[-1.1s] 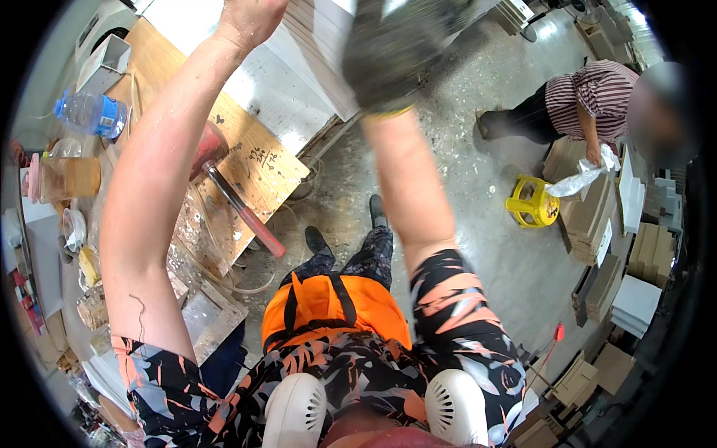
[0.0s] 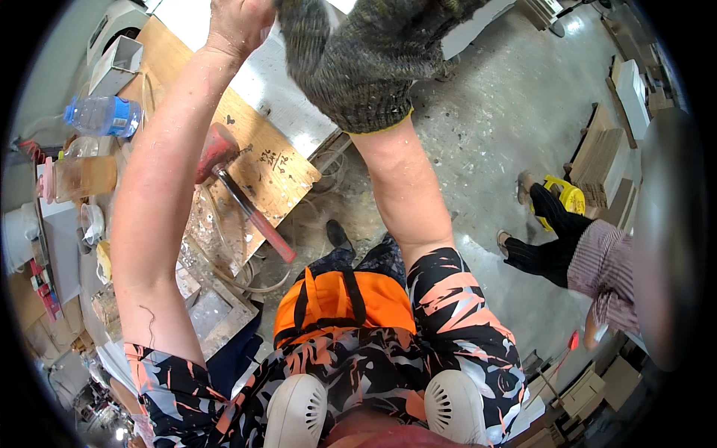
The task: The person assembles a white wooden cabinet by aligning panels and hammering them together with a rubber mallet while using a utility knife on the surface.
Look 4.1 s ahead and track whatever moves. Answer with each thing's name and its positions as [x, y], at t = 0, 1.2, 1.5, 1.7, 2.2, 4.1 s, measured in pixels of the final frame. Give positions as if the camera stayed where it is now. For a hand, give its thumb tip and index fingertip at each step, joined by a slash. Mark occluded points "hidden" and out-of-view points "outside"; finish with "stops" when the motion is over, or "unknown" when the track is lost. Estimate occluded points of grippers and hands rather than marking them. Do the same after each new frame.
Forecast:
left hand: outside [370, 112]/[350, 116] [357, 113]/[349, 115] [364, 112]/[350, 116] [361, 103]/[345, 110] [363, 121]/[351, 116]
right hand: [309, 44]/outside [502, 207]/[499, 206] [503, 222]/[502, 222] [506, 221]/[504, 221] [496, 226]/[494, 227] [488, 229]/[487, 230]

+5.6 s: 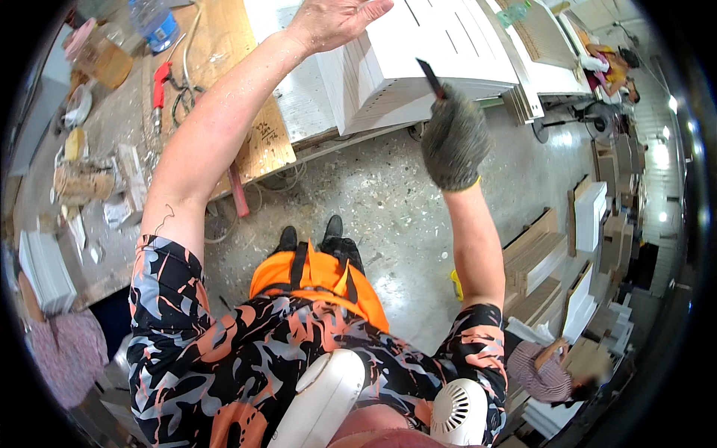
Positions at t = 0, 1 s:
left hand: [384, 8]/outside outside
right hand: [440, 100]/[442, 85] [421, 90]/[417, 78]

